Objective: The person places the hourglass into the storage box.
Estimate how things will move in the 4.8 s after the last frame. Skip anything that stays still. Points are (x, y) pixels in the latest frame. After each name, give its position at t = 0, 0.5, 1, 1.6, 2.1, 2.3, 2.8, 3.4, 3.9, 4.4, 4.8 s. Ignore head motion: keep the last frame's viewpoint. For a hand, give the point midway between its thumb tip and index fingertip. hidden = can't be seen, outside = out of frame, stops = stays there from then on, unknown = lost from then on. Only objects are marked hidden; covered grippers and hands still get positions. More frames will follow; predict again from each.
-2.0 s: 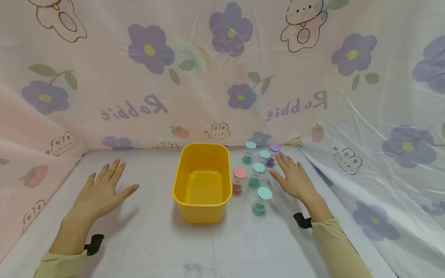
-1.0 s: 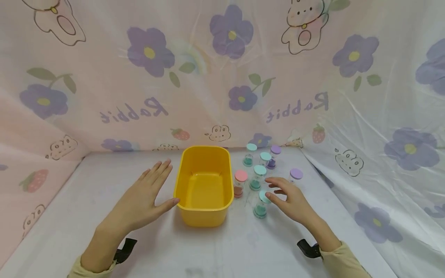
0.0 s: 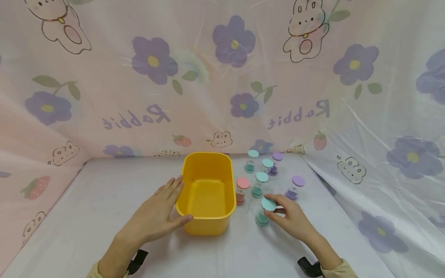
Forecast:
teal hourglass: (266, 212) (262, 202) (257, 181) (236, 163) (217, 163) (211, 165) (202, 169) (199, 176) stops
right hand: (267, 206) (265, 195) (260, 174) (239, 154) (217, 155) (210, 157) (201, 163) (197, 170) (196, 172) (196, 171) (201, 164)

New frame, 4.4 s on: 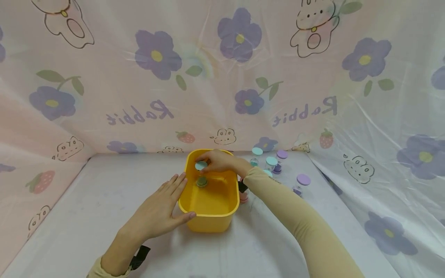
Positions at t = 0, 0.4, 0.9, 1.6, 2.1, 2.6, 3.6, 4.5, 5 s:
pink hourglass: (244, 191) (244, 191) (244, 191) (244, 191) (244, 191) (245, 189) (245, 190) (251, 181) (253, 174)
right hand: (199, 168) (205, 162) (220, 154) (248, 161) (250, 175) (247, 183) (247, 184) (256, 175) (258, 166)

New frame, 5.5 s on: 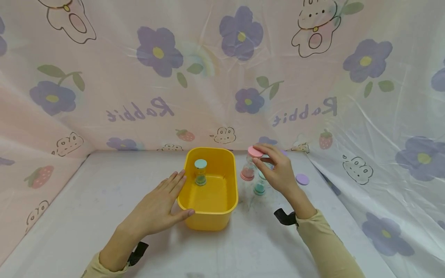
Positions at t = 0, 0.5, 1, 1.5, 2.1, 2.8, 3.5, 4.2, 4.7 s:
pink hourglass: (251, 164) (240, 158) (222, 165) (209, 177) (199, 186) (197, 184) stops
right hand: (256, 155) (243, 149) (223, 157) (209, 174) (198, 182) (196, 178) (197, 178) (220, 162) (250, 159)

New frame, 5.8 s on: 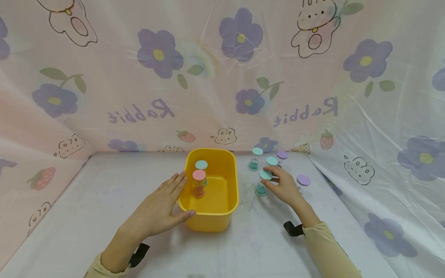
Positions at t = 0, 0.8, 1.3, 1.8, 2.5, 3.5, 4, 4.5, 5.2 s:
teal hourglass: (263, 183) (262, 181) (262, 174) (259, 167) (242, 160) (217, 179) (207, 188) (200, 194) (197, 196)
right hand: (265, 176) (266, 174) (265, 167) (262, 158) (245, 150) (215, 172) (205, 184) (199, 190) (196, 193)

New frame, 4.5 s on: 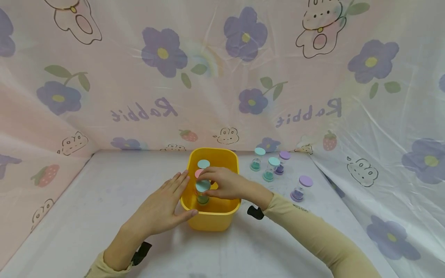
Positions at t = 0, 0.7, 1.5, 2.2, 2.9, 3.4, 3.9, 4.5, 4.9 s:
right hand: (201, 190) (199, 193) (198, 191) (228, 172) (280, 167) (298, 172) (301, 178) stops

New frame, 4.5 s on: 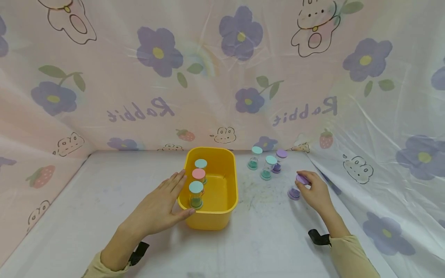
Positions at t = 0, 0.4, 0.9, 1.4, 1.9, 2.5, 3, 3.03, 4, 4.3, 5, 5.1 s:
purple hourglass: (298, 187) (295, 186) (288, 177) (276, 172) (261, 169) (239, 174) (223, 189) (222, 189) (209, 200) (206, 202) stops
right hand: (300, 178) (298, 176) (292, 167) (278, 160) (262, 157) (237, 162) (220, 179) (218, 181) (204, 200) (201, 205) stops

